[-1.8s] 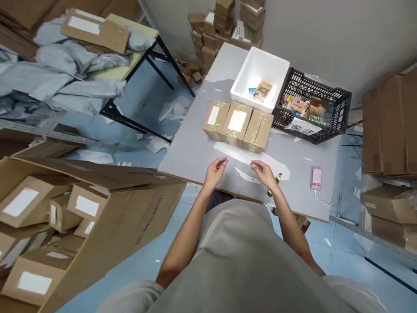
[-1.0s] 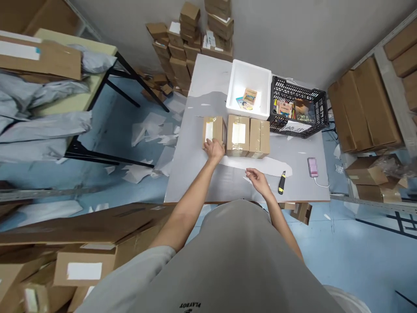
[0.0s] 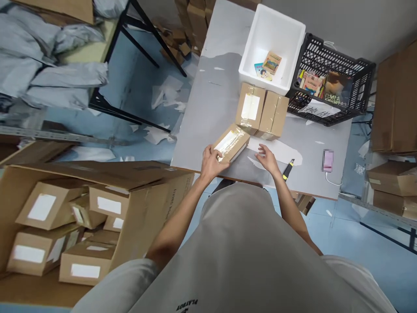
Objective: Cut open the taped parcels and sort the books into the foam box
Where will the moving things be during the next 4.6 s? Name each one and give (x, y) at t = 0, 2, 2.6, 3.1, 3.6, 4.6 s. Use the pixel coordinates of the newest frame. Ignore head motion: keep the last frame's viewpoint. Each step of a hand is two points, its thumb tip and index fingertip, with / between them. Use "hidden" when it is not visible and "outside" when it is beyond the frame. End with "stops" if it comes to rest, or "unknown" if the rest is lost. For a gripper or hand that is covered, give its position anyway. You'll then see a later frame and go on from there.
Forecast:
small taped cardboard parcel: (231, 144) (245, 165) (245, 165) (245, 166) (244, 165) (240, 165)
left hand: (225, 165)/(220, 158) (228, 166)/(228, 170) (234, 149)/(233, 151) (232, 149)/(230, 150) (225, 151)/(224, 154) (224, 162)/(223, 159)
right hand: (254, 154)/(256, 145) (262, 175)/(259, 174) (259, 173)/(259, 174) (258, 172)/(259, 174) (258, 173)/(260, 174) (257, 168)/(258, 165)

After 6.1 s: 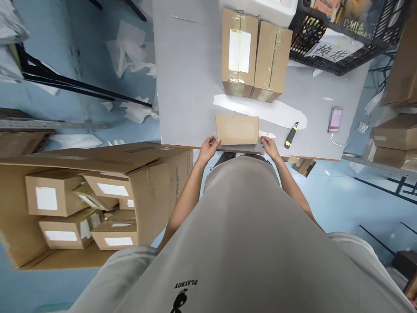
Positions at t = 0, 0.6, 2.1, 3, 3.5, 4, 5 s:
small taped cardboard parcel: (237, 130) (237, 124) (253, 127) (239, 135) (255, 138) (243, 136) (248, 137)
left hand: (220, 139)/(217, 137) (220, 138)/(217, 133) (235, 120)/(235, 127) (226, 130)/(223, 131) (237, 127)/(236, 135) (225, 128)/(223, 130) (225, 125)/(226, 134)
right hand: (259, 137)/(258, 138) (256, 138)/(256, 134) (271, 130)/(269, 126) (252, 136)/(251, 135) (277, 136)/(275, 133) (262, 135)/(260, 132) (272, 132)/(273, 131)

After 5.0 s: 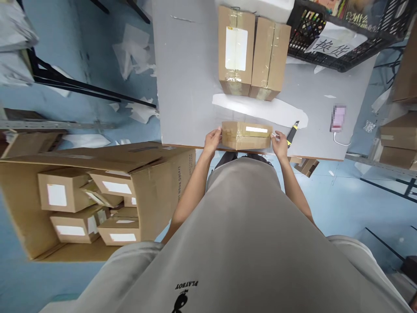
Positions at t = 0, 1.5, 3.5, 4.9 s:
small taped cardboard parcel: (246, 136) (256, 137) (242, 134) (245, 132)
black and yellow utility knife: (292, 133) (292, 133) (292, 133) (282, 127)
right hand: (270, 131)/(272, 130) (275, 135)/(275, 131) (246, 90)/(256, 86) (278, 123)/(280, 123)

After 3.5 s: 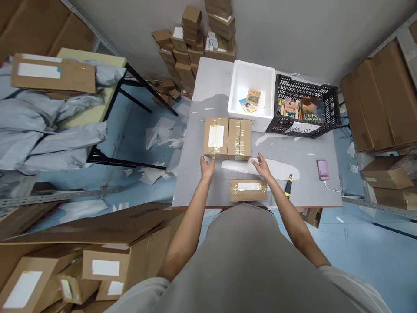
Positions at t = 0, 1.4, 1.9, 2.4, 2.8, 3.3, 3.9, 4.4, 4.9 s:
black and yellow utility knife: (288, 186) (281, 183) (241, 193) (240, 193) (248, 186) (241, 199) (239, 192) (251, 192) (259, 194)
right hand: (250, 159)/(256, 153) (277, 179)/(278, 178) (243, 193)/(246, 192) (242, 193)/(247, 190) (248, 186)/(253, 186) (244, 199)/(247, 197) (241, 193)/(245, 189) (241, 191)/(241, 188) (236, 194)/(238, 189)

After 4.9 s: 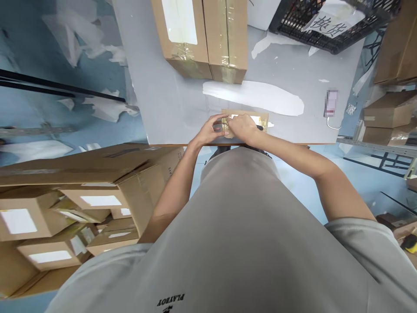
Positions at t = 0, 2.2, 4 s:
black and yellow utility knife: (257, 127) (258, 123) (288, 131)
left hand: (229, 134)/(227, 116) (232, 134)/(230, 117) (242, 113)/(233, 110)
right hand: (226, 128)/(228, 123) (233, 127)/(233, 125) (265, 131)/(261, 130)

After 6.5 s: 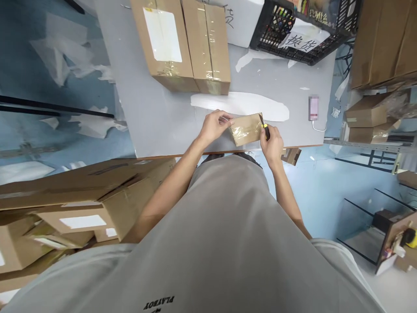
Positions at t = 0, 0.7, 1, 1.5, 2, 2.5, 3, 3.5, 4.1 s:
black and yellow utility knife: (265, 127) (240, 139) (239, 139) (239, 140) (235, 138) (235, 143) (249, 142) (271, 131) (265, 131)
left hand: (233, 123)/(232, 120) (235, 123)/(233, 121) (236, 123)/(233, 121) (236, 123)/(233, 121) (233, 124)/(232, 123) (230, 126)/(233, 125) (230, 123)/(233, 121) (262, 136)/(264, 128) (260, 135)/(260, 128)
right hand: (263, 129)/(261, 125) (240, 142)/(238, 137) (239, 142)/(238, 139) (239, 142)/(237, 137) (237, 143)/(237, 139) (241, 151)/(239, 149) (251, 147)/(252, 142) (271, 133)/(268, 131) (267, 134)/(263, 130)

